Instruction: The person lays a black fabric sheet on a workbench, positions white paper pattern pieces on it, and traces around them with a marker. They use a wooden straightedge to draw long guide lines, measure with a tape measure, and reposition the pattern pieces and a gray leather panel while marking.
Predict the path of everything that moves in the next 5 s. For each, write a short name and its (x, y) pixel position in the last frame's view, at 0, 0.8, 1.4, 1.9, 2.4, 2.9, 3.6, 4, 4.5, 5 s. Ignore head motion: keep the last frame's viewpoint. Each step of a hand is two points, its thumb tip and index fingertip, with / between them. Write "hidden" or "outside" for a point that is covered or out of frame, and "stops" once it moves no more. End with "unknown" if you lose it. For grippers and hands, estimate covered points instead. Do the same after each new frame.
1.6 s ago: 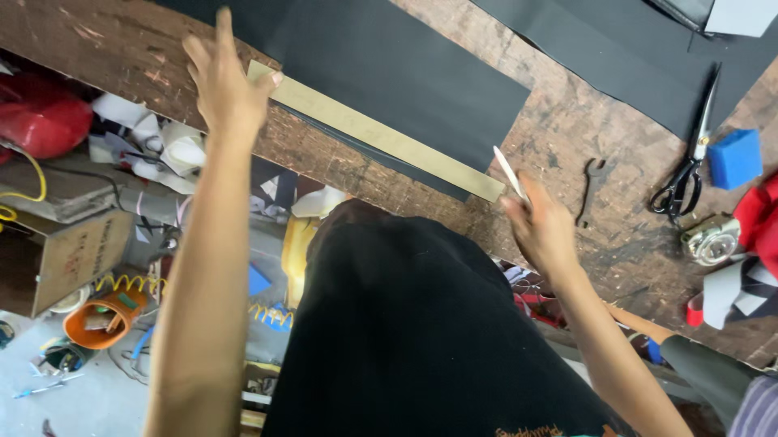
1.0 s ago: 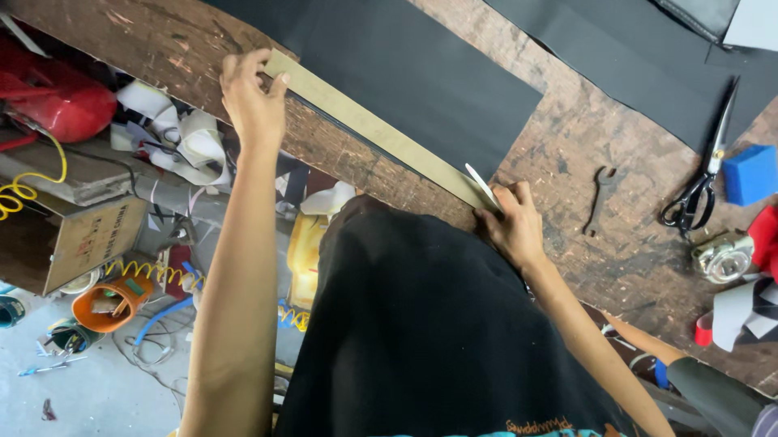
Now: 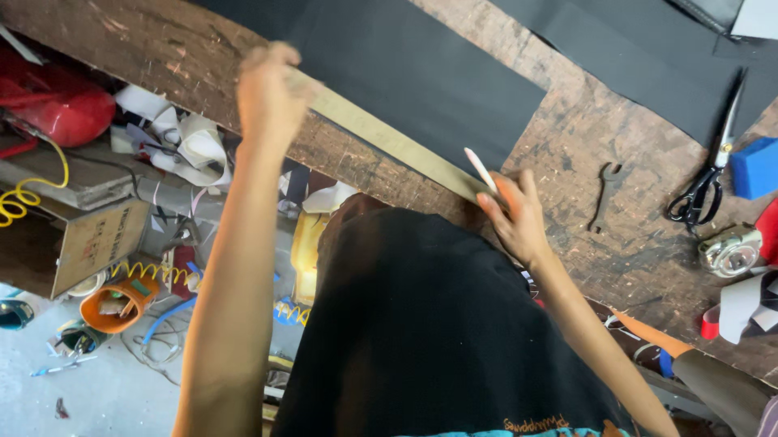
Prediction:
tan wooden straightedge: (384, 137) (387, 144) (378, 127) (395, 135) (403, 135) (424, 128) (449, 102) stops
white marking pencil: (485, 177) (296, 108) (449, 186) (430, 174) (541, 201) (566, 154) (621, 157) stops
left hand: (315, 84)/(293, 57) (308, 98)/(289, 52) (346, 96)/(332, 53) (414, 140)/(407, 96) (431, 147)/(425, 113) (439, 149)/(405, 101) (446, 143)/(425, 107) (420, 178)/(414, 158) (430, 165)/(421, 158) (436, 173)/(435, 170)
right hand: (479, 197)/(487, 173) (320, 137)/(290, 105) (476, 213)/(459, 183) (462, 197)/(447, 175) (558, 235)/(546, 207) (545, 197)/(559, 181) (631, 197)/(648, 179) (631, 227)/(655, 218) (642, 232)/(660, 217) (712, 218)/(739, 201)

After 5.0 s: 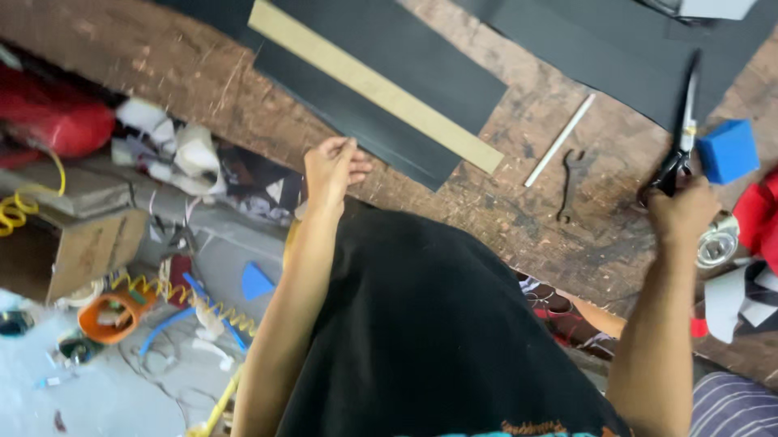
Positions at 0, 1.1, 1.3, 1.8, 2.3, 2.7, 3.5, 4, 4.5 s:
black-handled tailor's scissors: (684, 140) (471, 210) (457, 201) (450, 194) (440, 182) (427, 167) (397, 140) (379, 126) (350, 100)
left hand: (352, 140)/(355, 140) (349, 125)/(353, 128) (348, 124)/(353, 126) (347, 121)/(351, 123) (342, 117)/(346, 117) (338, 113)/(344, 114) (329, 106)/(335, 107) (328, 99)/(330, 99) (326, 95)/(327, 101)
right hand: (656, 186)/(683, 167) (506, 234)/(488, 226) (489, 223)/(474, 212) (477, 215)/(462, 204) (472, 204)/(455, 188) (443, 184)/(430, 178) (408, 161)/(399, 157) (388, 144)/(377, 142) (363, 121)/(356, 122)

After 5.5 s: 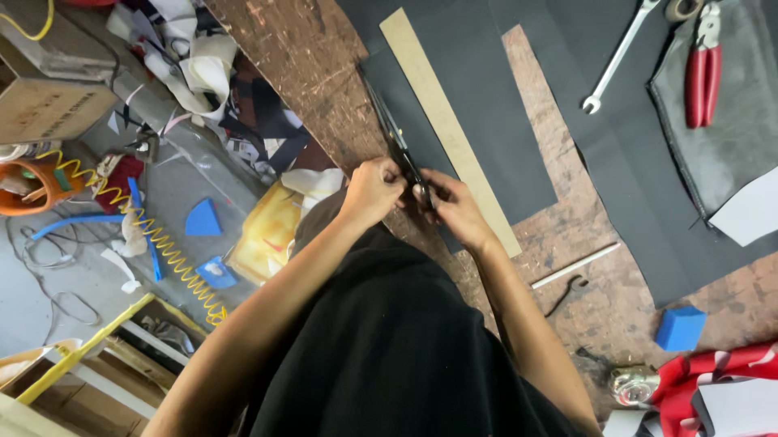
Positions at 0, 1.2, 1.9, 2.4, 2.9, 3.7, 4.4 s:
tan wooden straightedge: (451, 134) (421, 167) outside outside stops
white marking pencil: (575, 266) (575, 266) (575, 266) (511, 252) (532, 271) (403, 155) (420, 154)
black-handled tailor's scissors: (399, 143) (540, 254) (512, 224) stops
rectangular black fabric piece: (459, 136) (459, 136) (459, 136) (408, 139) (404, 150) stops
left hand: (403, 178)/(400, 181) (390, 178)/(413, 162) outside (354, 150)/(399, 120) (375, 119)/(404, 86) (380, 174)/(437, 119) (379, 171)/(435, 116)
right hand: (417, 187)/(412, 176) (503, 282)/(521, 281) (490, 281)/(523, 289) (484, 263)/(493, 277) (551, 270)/(567, 275) (396, 188)/(403, 154) (410, 185)/(417, 153)

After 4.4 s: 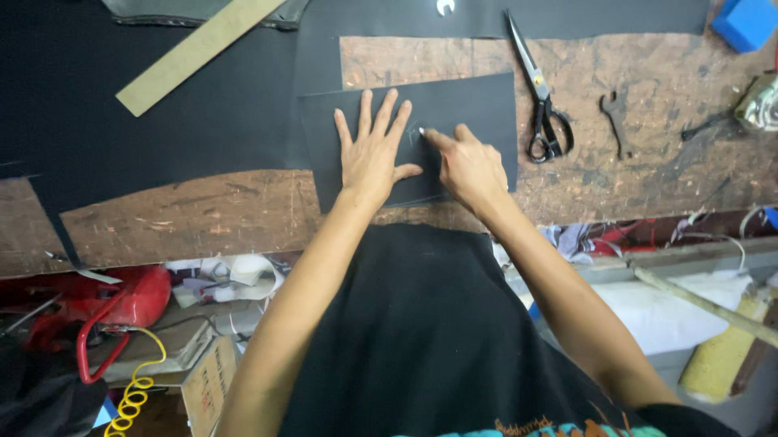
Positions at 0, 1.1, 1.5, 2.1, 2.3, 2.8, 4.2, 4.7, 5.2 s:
white marking pencil: (424, 134) (425, 176) (421, 180) (503, 179) (477, 198) (506, 173) (653, 18) (476, 141) (371, 103)
rectangular black fabric piece: (411, 143) (411, 143) (411, 143) (425, 140) (426, 142) (502, 163) hidden hidden hidden
left hand: (417, 174)/(406, 103) (414, 194)/(407, 102) (411, 196)/(405, 99) (406, 165)/(404, 105) (392, 125)/(389, 70) (455, 172)/(502, 126) (446, 119)/(437, 100) (339, 250)/(328, 238) (139, 277)/(133, 265)
right hand: (445, 157)/(424, 134) (447, 199)/(429, 175) (442, 204)/(427, 180) (512, 206)/(511, 171) (478, 212)/(483, 193) (479, 212)/(503, 149) (656, 14)/(630, 30) (478, 155)/(480, 151) (374, 116)/(369, 91)

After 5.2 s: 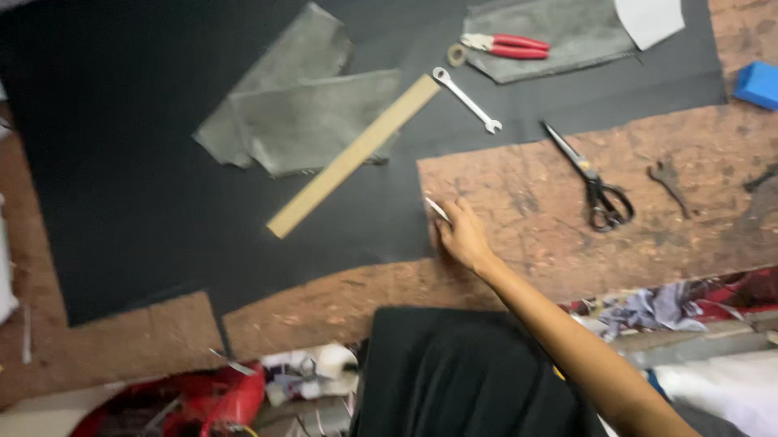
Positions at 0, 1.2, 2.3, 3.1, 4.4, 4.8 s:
white marking pencil: (438, 210) (492, 96) hidden (614, 207) (477, 185) (450, 199)
gray leather panel: (282, 67) (287, 68) (356, 39) (587, 97) stops
wide white leaf-shaped pattern piece: (650, 17) (650, 17) outside (582, 230) (396, 178) (462, 158)
left hand: (256, 378)/(251, 367) (253, 76)/(240, 62) (357, 63)/(357, 41) (399, 171)/(354, 147) (325, 246)/(308, 213) (322, 239)/(321, 232)
right hand: (442, 220)/(435, 202) (493, 104)/(508, 80) outside (598, 221)/(581, 216) (458, 176)/(458, 179) (470, 199)/(473, 182)

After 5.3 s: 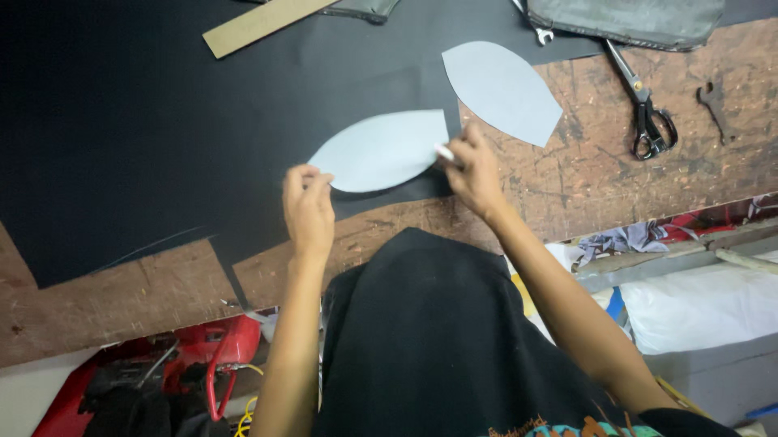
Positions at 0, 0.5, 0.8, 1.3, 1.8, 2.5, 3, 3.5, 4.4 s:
white marking pencil: (446, 153) (543, 101) (542, 110) (553, 100) (408, 83) (459, 72) (481, 77) (439, 88) (488, 85)
wide white leaf-shaped pattern piece: (502, 92) (495, 86) (498, 87) (498, 85) (360, 99) (372, 99) (370, 100) (368, 99) (383, 98)
narrow white leaf-shaped pattern piece with black back: (378, 151) (388, 159) (389, 169) stops
left hand: (328, 186)/(331, 178) (403, 195)/(378, 142) (413, 211)/(396, 153) (304, 155)/(285, 137) (310, 103)/(273, 74) (344, 144)/(326, 114) (363, 134)/(355, 103) (306, 130)/(299, 124) (293, 131)/(278, 116)
right hand: (441, 159)/(444, 154) (508, 123)/(550, 86) (508, 134)/(537, 111) (525, 116)/(535, 102) (400, 105)/(393, 74) (445, 91)/(446, 67) (462, 92)/(464, 76) (435, 104)/(443, 95) (473, 103)/(481, 100)

